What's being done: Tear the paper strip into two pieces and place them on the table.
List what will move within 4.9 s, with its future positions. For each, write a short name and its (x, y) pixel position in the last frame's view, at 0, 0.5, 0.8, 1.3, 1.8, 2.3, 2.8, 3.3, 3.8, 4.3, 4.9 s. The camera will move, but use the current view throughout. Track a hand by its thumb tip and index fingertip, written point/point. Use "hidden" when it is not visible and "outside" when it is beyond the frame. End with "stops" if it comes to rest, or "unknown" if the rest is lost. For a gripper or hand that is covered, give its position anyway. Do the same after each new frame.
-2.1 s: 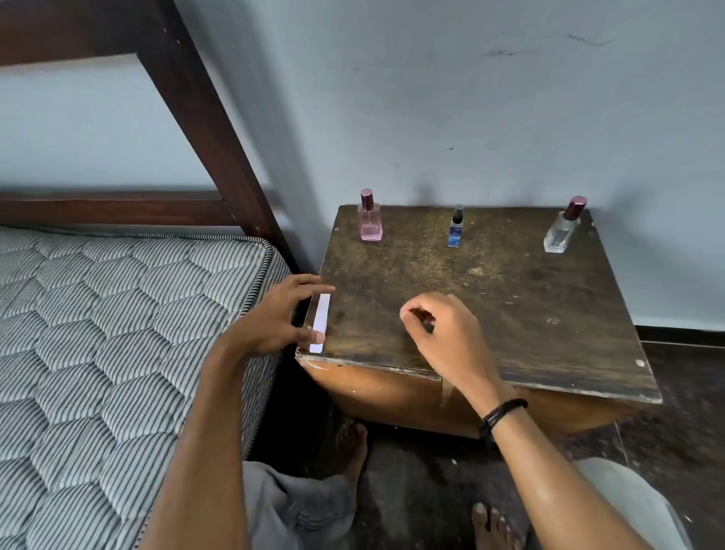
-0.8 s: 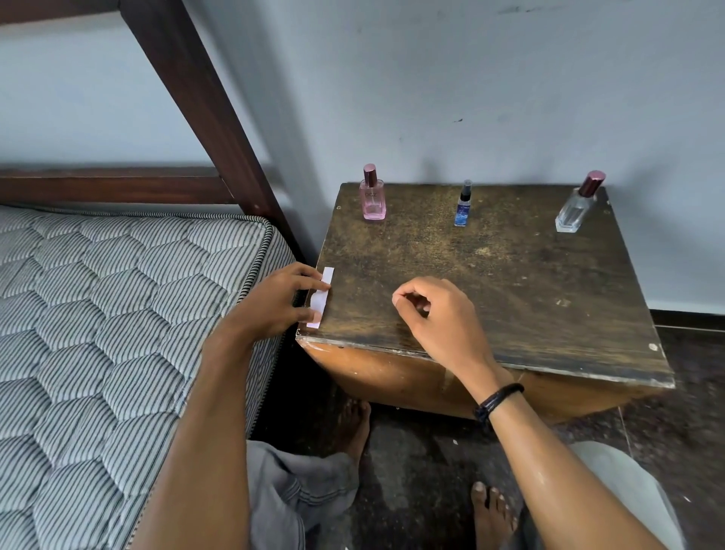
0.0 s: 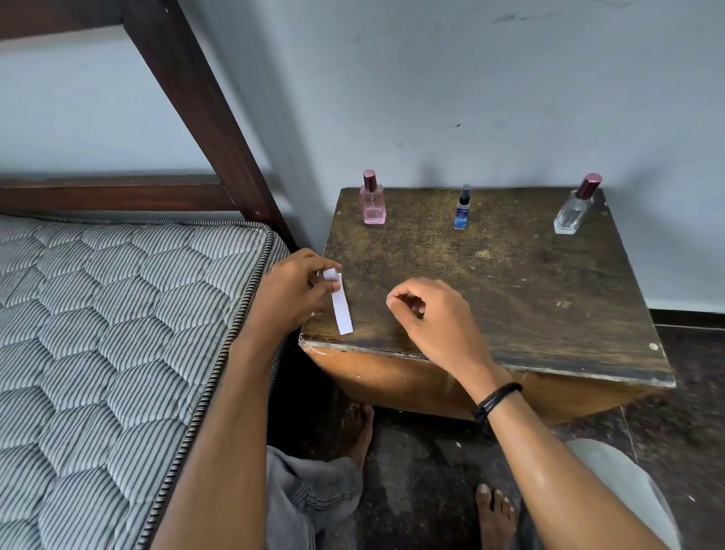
stack of white paper strips: (341, 302) (347, 310) (342, 312) (350, 318) (356, 320) (357, 316) (348, 311) (345, 310) (365, 304) (345, 308) (335, 308)
single white paper strip: hidden hidden hidden hidden hidden hidden hidden (372, 286) (373, 289) (371, 294) (348, 297)
left hand: (337, 282)/(341, 270) (344, 291)/(350, 278) (346, 289)/(345, 284) (354, 292)/(347, 285) (349, 288)/(349, 281) (346, 299)/(352, 271) (341, 297)/(344, 264) (339, 288)/(343, 262) (355, 288)/(347, 261) (346, 290)/(347, 260) (328, 291)/(343, 270)
right hand: (393, 299)/(387, 302) (359, 311)/(359, 295) (351, 321)/(358, 311) (342, 329)/(347, 307) (352, 318)/(354, 300) (357, 313)/(356, 291) (361, 305)/(361, 286) (376, 289)/(369, 287) (367, 288)/(365, 290) (364, 297)/(365, 297) (359, 303)/(354, 298)

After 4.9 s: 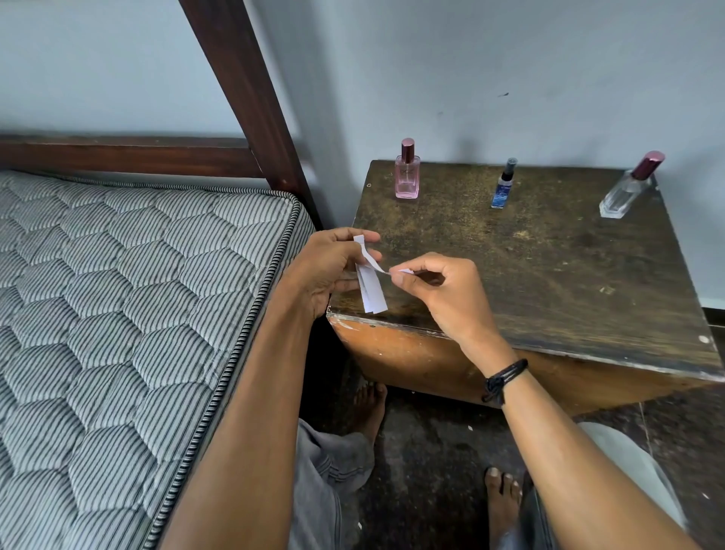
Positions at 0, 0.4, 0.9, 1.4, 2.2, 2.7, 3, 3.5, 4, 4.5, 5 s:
stack of white paper strips: (369, 280) (358, 278) (352, 278) (356, 289) (358, 270) (356, 286) (356, 286) (361, 302) stops
single white paper strip: (383, 270) (384, 268) (391, 259) (406, 253) (463, 231) (470, 230) (435, 253) (406, 275) stops
left hand: (361, 262)/(378, 242) (359, 252)/(375, 243) (361, 250)/(369, 254) (371, 269)/(377, 271) (369, 245)/(374, 247) (364, 267)/(359, 251) (357, 254)/(349, 241) (392, 272)/(393, 251) (384, 263)/(385, 245) (366, 243)/(364, 226) (379, 239)/(375, 224)
right hand: (395, 277)/(390, 271) (392, 279)/(393, 274) (408, 261)/(408, 262) (436, 247)/(434, 249) (494, 230)/(490, 228) (499, 233)/(498, 224) (450, 255)/(447, 248) (426, 292)/(414, 285) (442, 292)/(421, 289) (446, 295)/(427, 290) (421, 273)/(413, 271)

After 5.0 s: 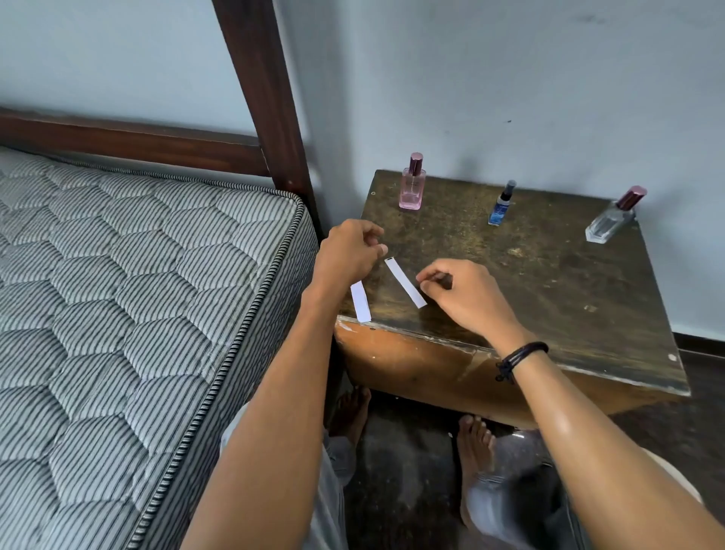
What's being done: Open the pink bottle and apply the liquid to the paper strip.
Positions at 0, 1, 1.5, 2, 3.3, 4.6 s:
pink glass perfume bottle: (411, 188) (411, 188) (414, 190) (423, 189) (446, 253) (465, 258)
metallic pink bottle cap: (416, 163) (416, 163) (416, 164) (424, 158) (438, 211) (396, 228)
left hand: (384, 246)/(380, 231) (429, 204)/(400, 167) (418, 192)/(408, 170) (420, 183)/(413, 170) (441, 220)/(439, 217) (399, 242)/(399, 223)
right hand: (423, 281)/(415, 278) (427, 270)/(419, 270) (432, 261)/(426, 264) (444, 253)/(437, 252) (448, 232)/(442, 223) (466, 234)/(456, 238)

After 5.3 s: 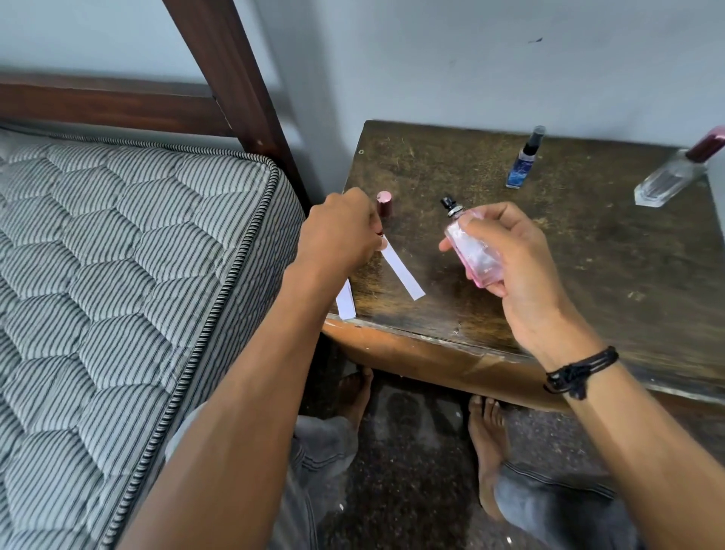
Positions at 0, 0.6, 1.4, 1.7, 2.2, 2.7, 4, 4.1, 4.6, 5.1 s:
single white paper strip: (400, 268) (412, 272) (417, 256) (417, 255) (419, 257) (419, 250) (404, 252) (404, 250) (376, 257) (387, 257)
pink glass perfume bottle: (475, 247) (465, 259) (449, 257) (447, 267) (447, 270) (451, 266) (434, 281) (434, 280) (428, 283) (425, 286)
left hand: (381, 240)/(377, 231) (384, 243)/(389, 237) (392, 230)/(390, 221) (393, 227)/(393, 218) (398, 231)/(396, 222) (395, 227)/(394, 217) (385, 227)/(386, 213) (381, 225)/(383, 211) (349, 230)/(351, 220) (366, 236)/(368, 222)
right hand: (462, 218)/(468, 219) (440, 235)/(445, 225) (419, 260)/(425, 210) (416, 271)/(422, 230) (413, 271)/(421, 240) (420, 267)/(428, 234) (406, 277)/(417, 254) (407, 276)/(419, 249) (403, 285)/(410, 251) (397, 283)/(406, 253)

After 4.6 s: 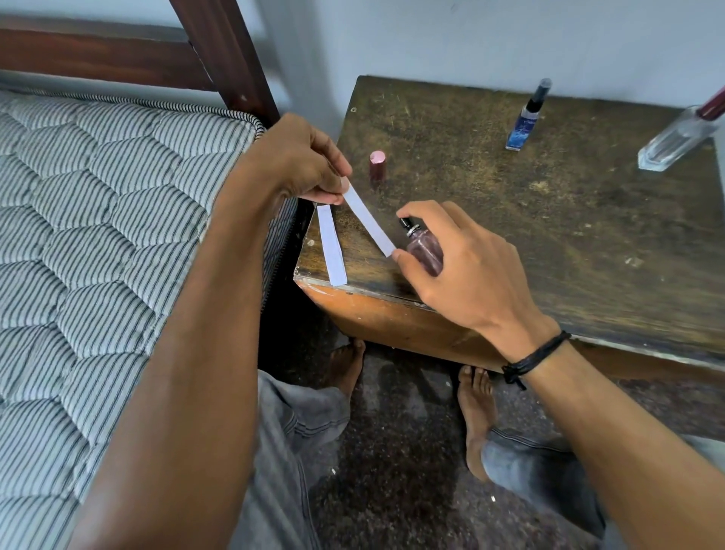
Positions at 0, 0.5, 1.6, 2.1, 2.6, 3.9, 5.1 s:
single white paper strip: (369, 220) (381, 220) (382, 225) (366, 215) (368, 212) (402, 213) (408, 226)
pink glass perfume bottle: (424, 247) (420, 250) (419, 258) (430, 242) (453, 203) (452, 220) (455, 215)
left hand: (341, 192)/(343, 181) (359, 198)/(361, 183) (361, 197)/(364, 182) (339, 187)/(340, 174) (343, 184)/(346, 171) (397, 175)/(394, 161) (397, 177)/(416, 178)
right hand: (397, 249)/(405, 213) (391, 247)/(400, 216) (402, 258)/(401, 237) (399, 245)/(409, 206) (432, 194)/(446, 162) (440, 208)/(458, 172) (420, 238)/(449, 184)

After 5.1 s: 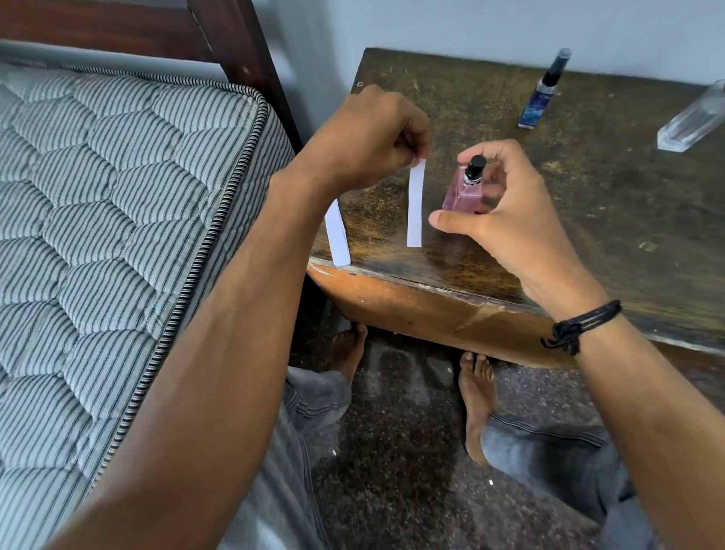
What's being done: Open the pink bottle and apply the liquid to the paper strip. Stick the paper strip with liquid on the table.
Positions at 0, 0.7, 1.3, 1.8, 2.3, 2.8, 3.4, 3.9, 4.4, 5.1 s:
pink glass perfume bottle: (463, 194) (464, 194) (464, 195) (461, 187) (461, 186) (461, 189) (462, 191) (465, 186) (491, 175) (518, 167)
metallic pink bottle cap: (382, 138) (382, 138) (379, 133) (450, 113) (473, 140) (472, 156) (476, 159) (476, 159) (510, 139) (543, 130)
left hand: (405, 154)/(424, 155) (393, 162)/(405, 136) (383, 146)/(393, 130) (441, 123)/(445, 95) (467, 148)/(479, 114) (468, 165)/(479, 134) (461, 181)/(478, 147) (462, 195)/(490, 135) (408, 153)/(426, 125) (415, 166)/(417, 165)
right hand: (426, 217)/(459, 160) (429, 223)/(457, 172) (429, 223)/(455, 177) (442, 206)/(438, 180) (441, 203)/(444, 195) (442, 203)/(440, 193) (440, 204)/(446, 198) (440, 205)/(449, 193) (476, 194)/(483, 153) (504, 187)/(510, 139)

